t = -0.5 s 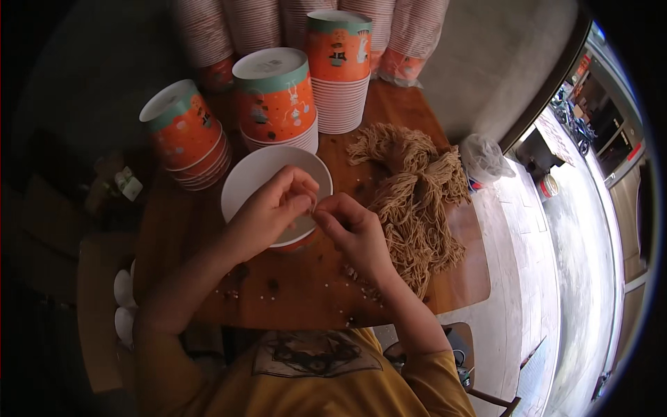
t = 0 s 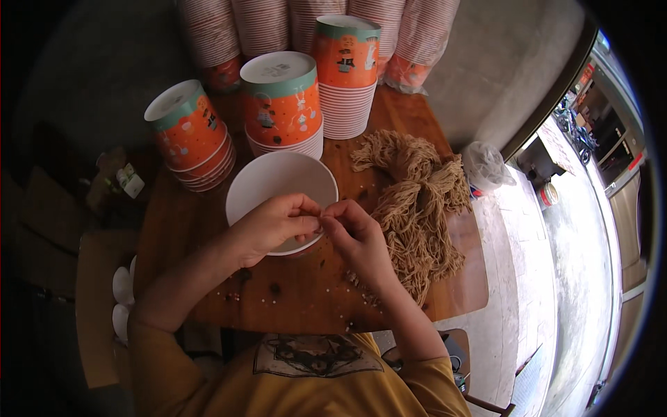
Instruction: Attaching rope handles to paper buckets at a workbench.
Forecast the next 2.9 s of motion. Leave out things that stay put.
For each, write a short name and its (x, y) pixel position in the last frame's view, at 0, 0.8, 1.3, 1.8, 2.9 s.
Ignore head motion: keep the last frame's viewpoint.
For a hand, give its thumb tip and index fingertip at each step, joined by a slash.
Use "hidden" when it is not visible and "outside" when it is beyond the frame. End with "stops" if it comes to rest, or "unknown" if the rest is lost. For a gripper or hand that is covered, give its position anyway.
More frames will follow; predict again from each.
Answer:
open paper bucket with white interior: (282, 202) (295, 211) (295, 205) stops
short tan rope handle: (320, 220) (344, 226) (347, 215) (345, 220) (343, 228)
left hand: (317, 225)/(322, 217) (338, 235)/(341, 239) (340, 226)/(345, 226) (337, 226)/(340, 219) (335, 225)/(337, 218)
right hand: (325, 220)/(326, 220) (356, 195)/(357, 188) (349, 234)/(354, 225) stops

